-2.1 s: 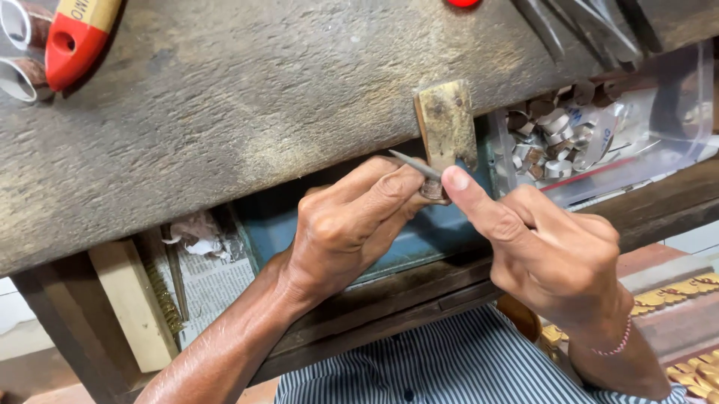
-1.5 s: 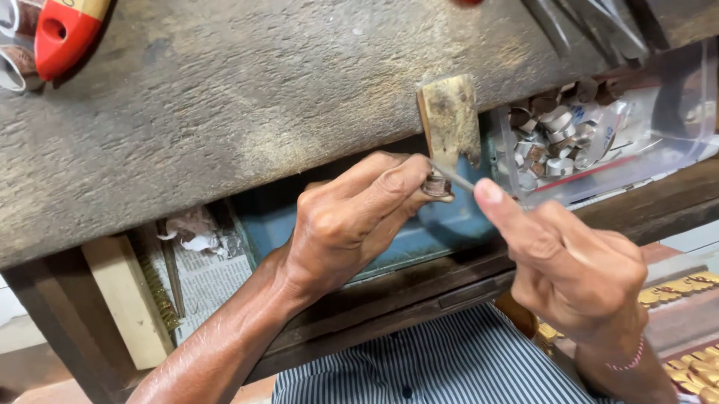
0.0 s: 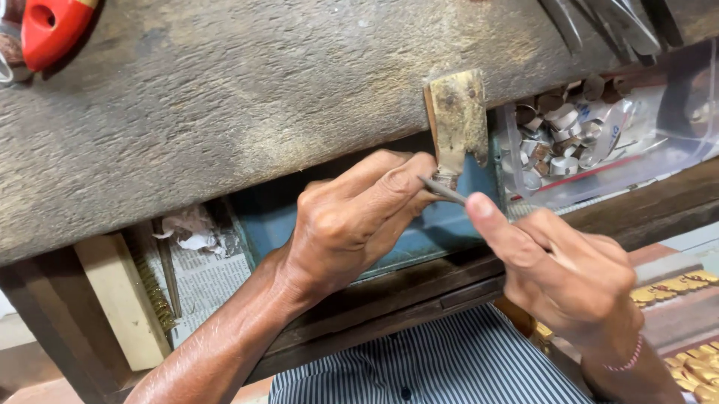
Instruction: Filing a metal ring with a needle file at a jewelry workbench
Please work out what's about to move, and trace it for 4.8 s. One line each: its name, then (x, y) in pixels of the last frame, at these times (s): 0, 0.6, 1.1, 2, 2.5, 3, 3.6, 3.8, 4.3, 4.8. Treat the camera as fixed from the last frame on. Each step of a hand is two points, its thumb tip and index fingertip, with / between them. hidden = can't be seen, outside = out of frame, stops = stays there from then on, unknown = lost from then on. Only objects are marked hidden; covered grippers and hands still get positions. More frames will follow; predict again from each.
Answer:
patterned silver ring: (445, 183) (445, 183) (440, 188) (437, 189) (444, 188) (457, 207) (465, 212) (463, 211) (467, 216) (459, 215)
gray needle file: (447, 192) (435, 180) (424, 171) (417, 164) (441, 142) (475, 202) (481, 200) (480, 195) (467, 191) (473, 206)
left hand: (430, 189)/(435, 170) (434, 191)/(434, 166) (433, 190)/(437, 175) (435, 192)/(436, 175) (439, 195)/(435, 173) (471, 226)/(475, 201) (478, 242)/(475, 216) (477, 242)/(463, 206) (485, 248)/(447, 215) (476, 245)/(440, 205)
right hand: (532, 218)/(482, 200) (528, 209)/(470, 189) (517, 196)/(465, 180) (509, 191)/(459, 172) (513, 183)/(488, 156) (482, 217)/(491, 198) (492, 211)/(485, 198) (489, 207)/(482, 196) (482, 207)/(477, 194) (484, 215)/(483, 208)

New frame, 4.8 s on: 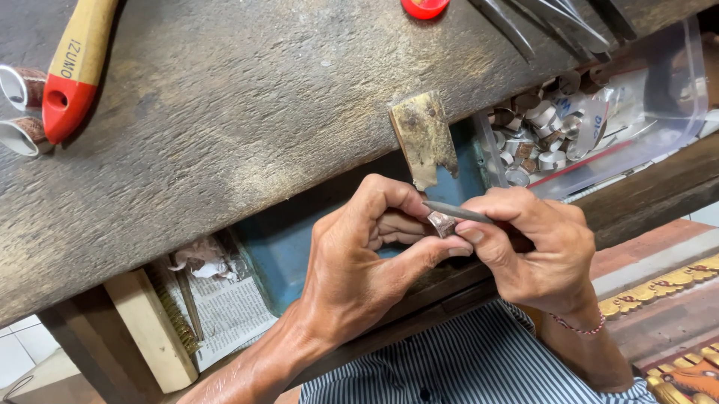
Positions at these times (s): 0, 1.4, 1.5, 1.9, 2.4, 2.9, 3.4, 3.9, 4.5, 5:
patterned silver ring: (443, 223) (430, 211) (426, 211) (418, 199) stops
gray needle file: (458, 212) (462, 187) (473, 176) (448, 181) (432, 197) (437, 201) (441, 192) (436, 192) stops
left hand: (458, 252)/(420, 217) (429, 227)/(427, 199) (424, 222)/(422, 198) (412, 207)/(412, 186) (407, 202)/(406, 182) stops
right hand: (470, 220)/(469, 213) (483, 211)/(477, 188) (497, 204)/(485, 175) (498, 211)/(483, 188) (507, 216)/(462, 202) (511, 223)/(474, 206) (528, 213)/(473, 199) (528, 213)/(468, 199) (527, 219)/(467, 206) (530, 217)/(464, 203)

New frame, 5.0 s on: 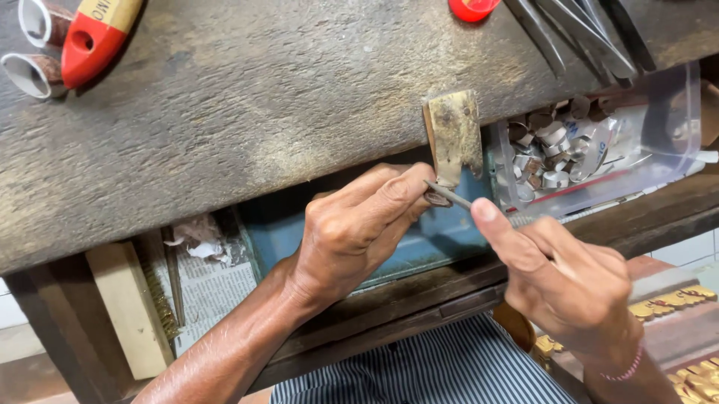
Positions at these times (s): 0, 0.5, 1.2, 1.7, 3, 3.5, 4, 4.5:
gray needle file: (452, 195) (444, 192) (437, 166) (438, 168) (463, 177) (468, 185) (462, 200) (457, 180)
left hand: (424, 199)/(431, 175) (425, 198)/(432, 178) (423, 198)/(430, 178) (423, 199)/(428, 172) (434, 216)/(451, 192) (431, 201)/(436, 177) (424, 197)/(432, 178) (422, 197)/(431, 179)
right hand: (544, 225)/(484, 204) (536, 221)/(478, 200) (514, 205)/(478, 183) (525, 202)/(481, 182) (506, 210)/(496, 184) (513, 221)/(503, 190) (523, 234)/(496, 207) (542, 216)/(491, 194)

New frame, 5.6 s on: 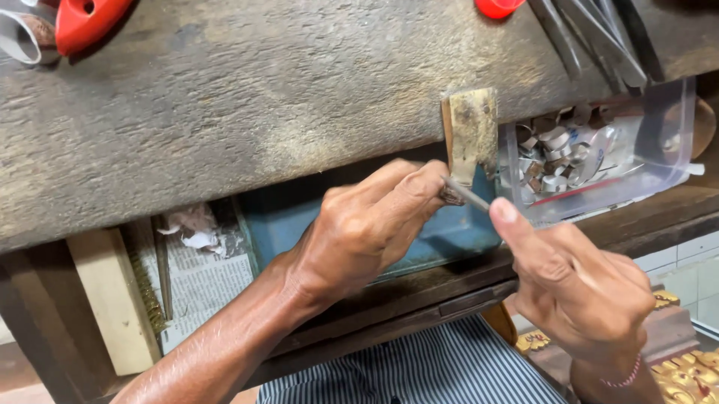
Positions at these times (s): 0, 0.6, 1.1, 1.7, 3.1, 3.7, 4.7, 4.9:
gray needle file: (471, 196) (462, 196) (458, 188) (433, 169) (437, 175) (448, 197) (477, 200) (467, 209)
left hand: (433, 192)/(447, 180) (436, 195)/(449, 180) (436, 195)/(448, 181) (441, 198)/(445, 191) (442, 196)/(443, 185) (432, 192)/(443, 177) (453, 203)/(460, 179) (448, 204)/(450, 178)
right hand: (559, 225)/(506, 207) (547, 225)/(496, 205) (550, 221)/(495, 199) (538, 203)/(480, 181) (538, 211)/(480, 188) (548, 222)/(484, 206) (550, 218)/(515, 203) (546, 230)/(506, 212)

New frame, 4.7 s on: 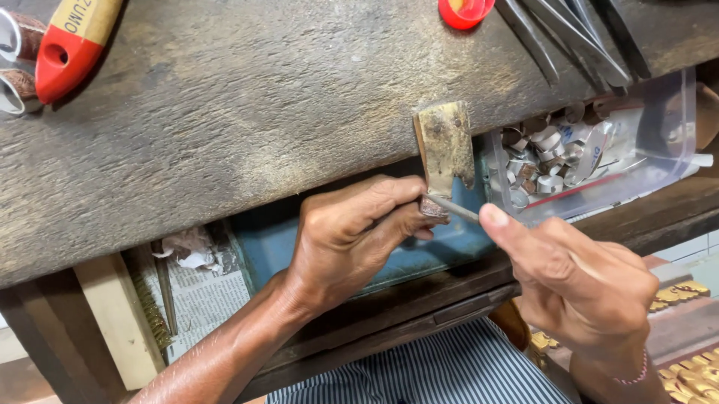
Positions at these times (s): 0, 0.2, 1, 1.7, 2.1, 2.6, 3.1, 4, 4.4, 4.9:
gray needle file: (456, 209) (449, 217) (414, 189) (442, 212) (421, 184) (410, 189) (415, 182) (426, 192) (442, 209) (431, 202)
left hand: (428, 214)/(434, 190) (424, 216)/(425, 189) (427, 215)/(434, 195) (420, 215)/(424, 190) (420, 215)/(426, 206) (420, 215)/(426, 203) (422, 214)/(428, 206) (421, 211)/(428, 201) (422, 208)/(428, 200) (424, 212)/(430, 195)
right hand: (531, 223)/(492, 210) (530, 235)/(485, 220) (515, 216)/(464, 202) (529, 226)/(478, 216) (496, 212)/(462, 198) (517, 205)/(454, 196) (510, 206)/(458, 194) (522, 210)/(463, 199) (523, 227)/(473, 214) (524, 221)/(466, 207)

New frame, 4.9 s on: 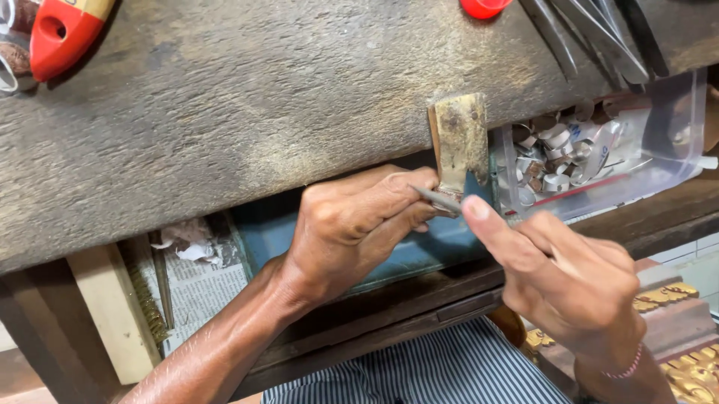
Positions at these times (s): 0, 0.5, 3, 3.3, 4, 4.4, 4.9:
patterned silver ring: (448, 202) (464, 236) (456, 209) (461, 221) (463, 227) (455, 214) (455, 214)
gray needle file: (440, 199) (485, 214) hidden hidden (485, 212) (459, 199) (460, 197)
left hand: (435, 208)/(442, 191) (470, 253)/(481, 235) (454, 235)/(455, 217) (465, 244)/(460, 225) (467, 260)/(442, 213) (457, 239)/(455, 211) (462, 230)/(449, 209)
right hand: (535, 220)/(477, 204) (493, 237)/(491, 219) unknown

